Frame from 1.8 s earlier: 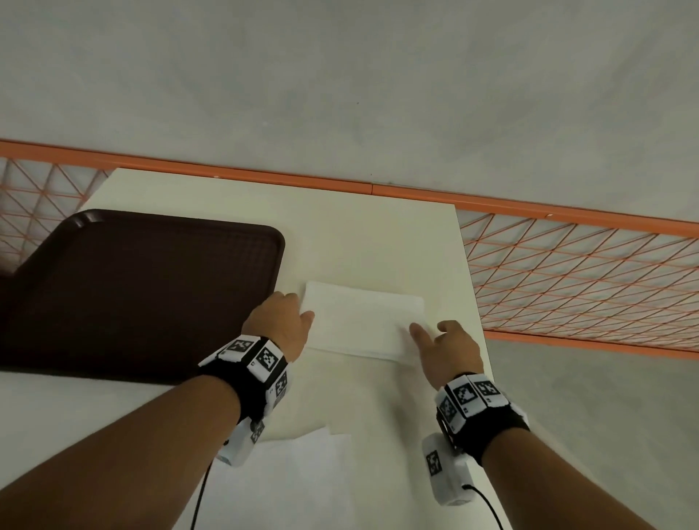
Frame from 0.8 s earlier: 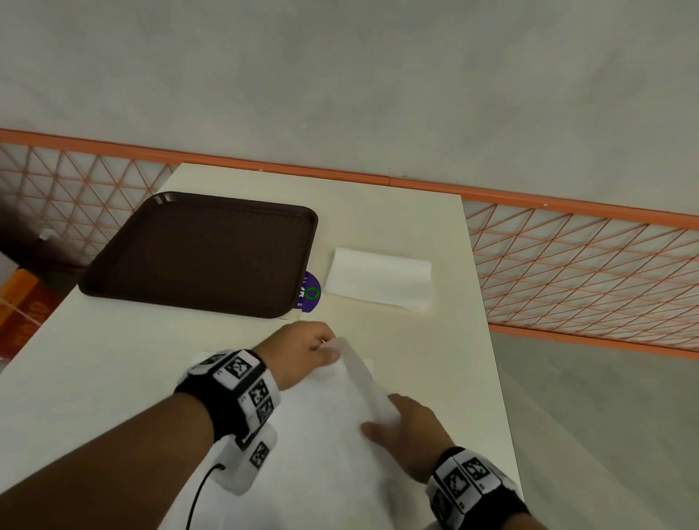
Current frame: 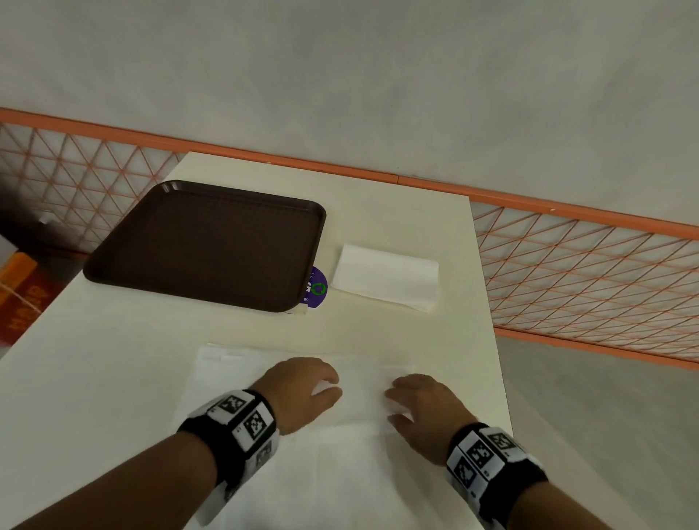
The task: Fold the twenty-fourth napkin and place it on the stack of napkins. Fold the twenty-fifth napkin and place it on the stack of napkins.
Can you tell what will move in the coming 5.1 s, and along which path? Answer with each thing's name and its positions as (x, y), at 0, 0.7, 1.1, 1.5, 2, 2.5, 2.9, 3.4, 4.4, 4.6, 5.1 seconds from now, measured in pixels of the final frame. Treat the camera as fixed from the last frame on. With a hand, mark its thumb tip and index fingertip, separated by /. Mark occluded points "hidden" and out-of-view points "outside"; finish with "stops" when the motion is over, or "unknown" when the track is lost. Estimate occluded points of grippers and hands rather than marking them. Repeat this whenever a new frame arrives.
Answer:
white paper napkin: (358, 393) (367, 392) (373, 389) (376, 387) (384, 344) (391, 274) stops
white paper napkin: hidden hidden hidden hidden hidden (327, 387) (327, 387) (327, 387) (328, 421) (341, 388) (346, 390)
left hand: (342, 387)/(340, 379) (356, 416)/(343, 403) (361, 392)/(351, 372) (362, 390)/(354, 353) (353, 342)/(353, 337) (350, 256)/(346, 262) (349, 256)/(335, 259) (348, 263)/(332, 266) (348, 351)/(348, 354) (327, 328)/(330, 327) (321, 341)/(325, 338)
right hand: (391, 409)/(385, 390) (374, 396)/(374, 359) (391, 387)/(395, 353) (387, 397)/(391, 374) (414, 336)/(419, 335) (428, 276)/(437, 279) (428, 276)/(444, 276) (434, 285)/(451, 289) (369, 396)/(381, 378) (391, 374)/(395, 381) (371, 342)/(363, 342)

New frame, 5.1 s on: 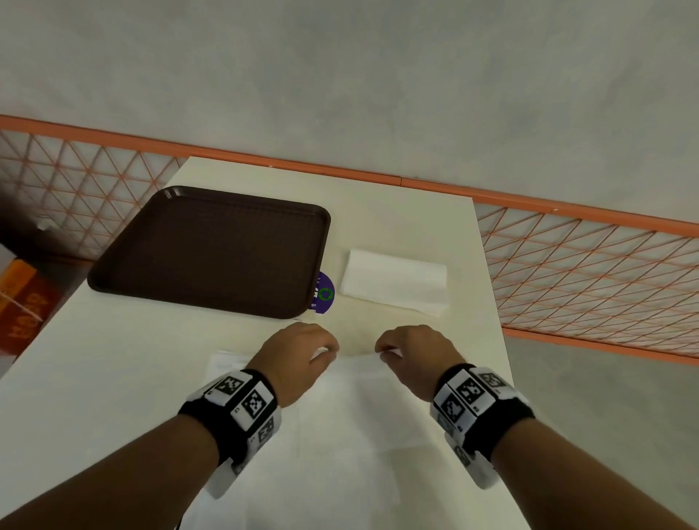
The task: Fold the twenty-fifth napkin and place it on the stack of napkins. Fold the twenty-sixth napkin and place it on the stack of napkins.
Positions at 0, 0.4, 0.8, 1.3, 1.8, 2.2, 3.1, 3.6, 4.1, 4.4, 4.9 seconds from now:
white paper napkin: (360, 399) (363, 400) (365, 396) (361, 400) (368, 401) (382, 375) (400, 273) (396, 280) stops
left hand: (333, 349)/(337, 346) (350, 398)/(346, 376) (346, 429)/(335, 408) (348, 399)/(338, 370) (354, 397)/(347, 369) (333, 364)/(331, 364) (359, 251)/(352, 258) (355, 262)/(341, 270) (367, 311)/(357, 306) (351, 381)/(348, 360) (354, 352)/(351, 355)
right hand: (384, 349)/(374, 349) (379, 430)/(377, 405) (381, 402)/(374, 365) (370, 401)/(374, 361) (385, 395)/(390, 384) (415, 381)/(416, 366) (437, 271)/(451, 283) (430, 278)/(446, 283) (416, 313)/(426, 315) (369, 391)/(377, 392) (357, 426)/(364, 414)

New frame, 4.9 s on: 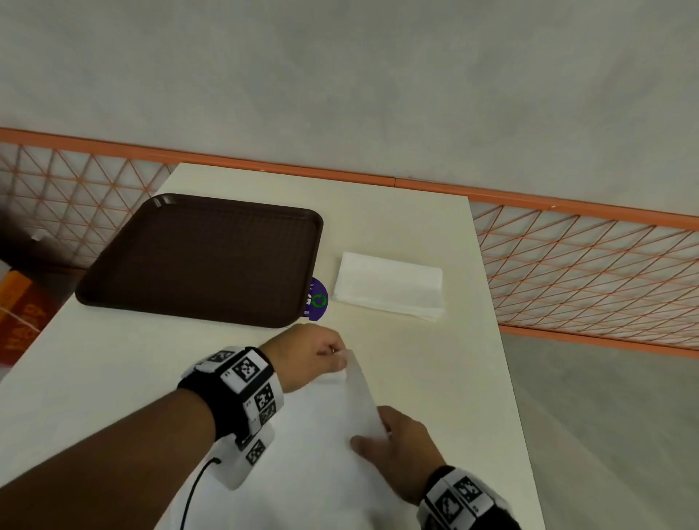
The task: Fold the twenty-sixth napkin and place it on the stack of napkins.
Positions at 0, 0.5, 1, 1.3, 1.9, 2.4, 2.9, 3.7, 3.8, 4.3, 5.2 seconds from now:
white paper napkin: (311, 437) (354, 412) (360, 402) (353, 404) (337, 411) (349, 419) (358, 411) (370, 411) (372, 409) (377, 409) (390, 346)
left hand: (346, 363)/(344, 365) (297, 357)/(294, 359) (301, 359)/(292, 367) (319, 362)/(315, 368) (305, 380)/(298, 385) (352, 368)/(357, 336) (366, 368)/(364, 369) (364, 404)/(354, 384) (348, 417)/(337, 401) (356, 390)/(353, 367) (348, 314)/(345, 320)
right hand: (351, 438)/(359, 425) (394, 367)/(404, 381) (403, 364)/(412, 378) (374, 354)/(390, 373) (348, 414)/(349, 392) (370, 408)/(376, 389) (392, 391)/(392, 384) (379, 407)/(383, 369) (386, 415)/(393, 374) (392, 414)/(400, 376) (445, 336)/(448, 339)

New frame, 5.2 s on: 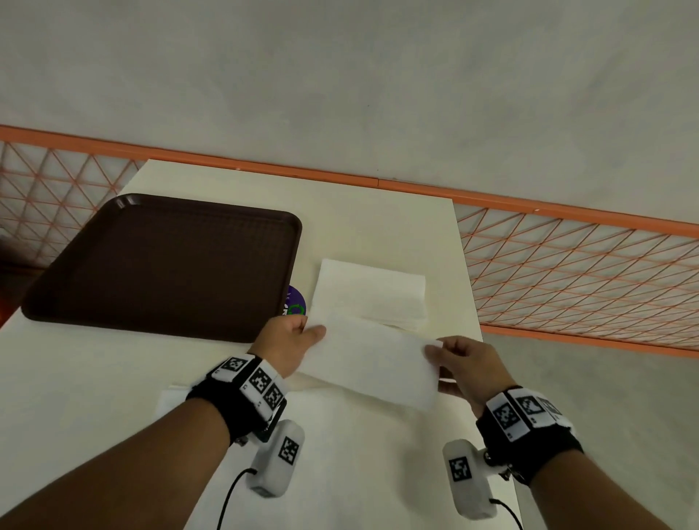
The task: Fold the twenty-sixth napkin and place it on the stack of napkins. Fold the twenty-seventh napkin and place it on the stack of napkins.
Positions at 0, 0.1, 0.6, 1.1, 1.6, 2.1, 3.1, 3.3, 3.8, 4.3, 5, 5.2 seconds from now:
white paper napkin: (369, 361) (371, 342) (375, 291) (371, 295) stops
white paper napkin: hidden hidden (282, 465) (282, 465) (282, 465) (282, 465) (288, 462) (306, 449) (354, 401) (347, 393) (349, 376) (350, 375)
left hand: (324, 329)/(322, 334) (325, 310)/(323, 321) (330, 270)/(320, 281) (336, 275)/(313, 288) (335, 346)/(324, 337) (322, 396)/(319, 385) (304, 399)/(324, 385) (304, 394)/(325, 380) (320, 370)/(322, 358) (271, 336)/(274, 318) (298, 362)/(301, 351) (298, 357)/(301, 352)
right hand: (426, 352)/(430, 355) (428, 330)/(427, 334) (420, 276)/(423, 277) (408, 289)/(422, 304) (404, 333)/(417, 341) (338, 446)/(345, 429) (314, 456)/(329, 441) (328, 432)/(345, 400) (356, 380)/(360, 377) (396, 370)/(391, 360) (394, 382)/(399, 370) (401, 382)/(405, 380)

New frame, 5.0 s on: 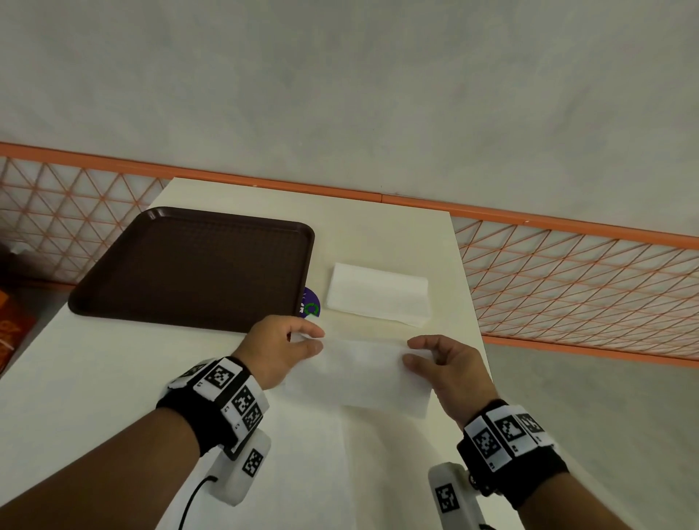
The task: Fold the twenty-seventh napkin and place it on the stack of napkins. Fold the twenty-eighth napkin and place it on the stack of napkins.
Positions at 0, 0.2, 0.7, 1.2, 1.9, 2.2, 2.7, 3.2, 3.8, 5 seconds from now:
white paper napkin: (358, 374) (359, 373) (352, 416) (341, 420) (343, 425) (340, 420) (347, 421) (370, 355) (380, 290) (380, 291)
left hand: (321, 342)/(324, 333) (321, 338)/(323, 333) (313, 368)/(316, 369) (328, 412)/(327, 402) (327, 432)/(320, 408) (324, 414)/(313, 371) (332, 415)/(324, 365) (330, 336)/(334, 334) (341, 272)/(327, 278) (341, 387)/(332, 372)
right hand: (404, 360)/(408, 348) (410, 359)/(414, 357) (400, 385)/(411, 395) (348, 410)/(351, 377) (355, 428)/(361, 392) (359, 426)/(368, 388) (362, 418)/(366, 407) (409, 347)/(409, 353) (418, 286)/(424, 292) (397, 344)/(404, 347)

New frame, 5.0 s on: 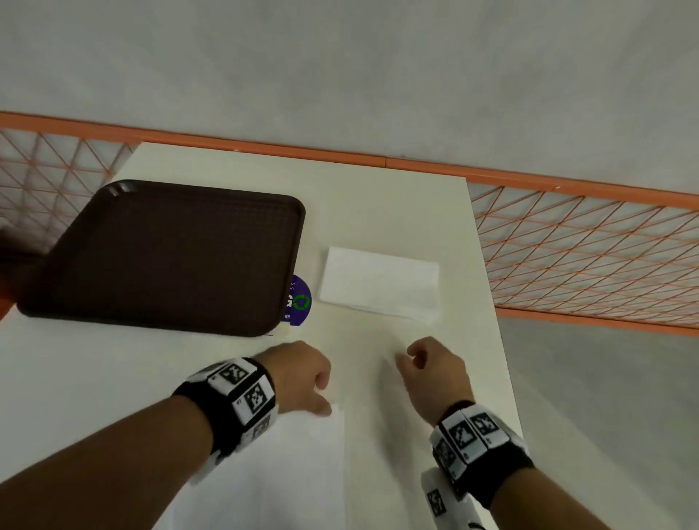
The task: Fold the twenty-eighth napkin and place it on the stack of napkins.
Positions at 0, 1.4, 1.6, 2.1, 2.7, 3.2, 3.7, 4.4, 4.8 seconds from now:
white paper napkin: (273, 475) (308, 470) (312, 443) (333, 396) (360, 375) (360, 395) (360, 417) (345, 436) (354, 425)
left hand: (333, 404)/(323, 382) (329, 376)/(331, 377) (329, 351)/(327, 354) (277, 300)/(275, 299) (295, 369)/(307, 351) (286, 361)/(300, 348) (321, 360)/(322, 355) (325, 394)/(323, 393) (322, 376)/(322, 369)
right hand: (400, 349)/(409, 351) (345, 422)/(358, 385) (345, 423)/(358, 399) (390, 378)/(379, 378) (403, 399)/(399, 381) (441, 395)/(431, 397) (435, 396)/(424, 407) (394, 408)/(398, 417) (400, 400)/(395, 396)

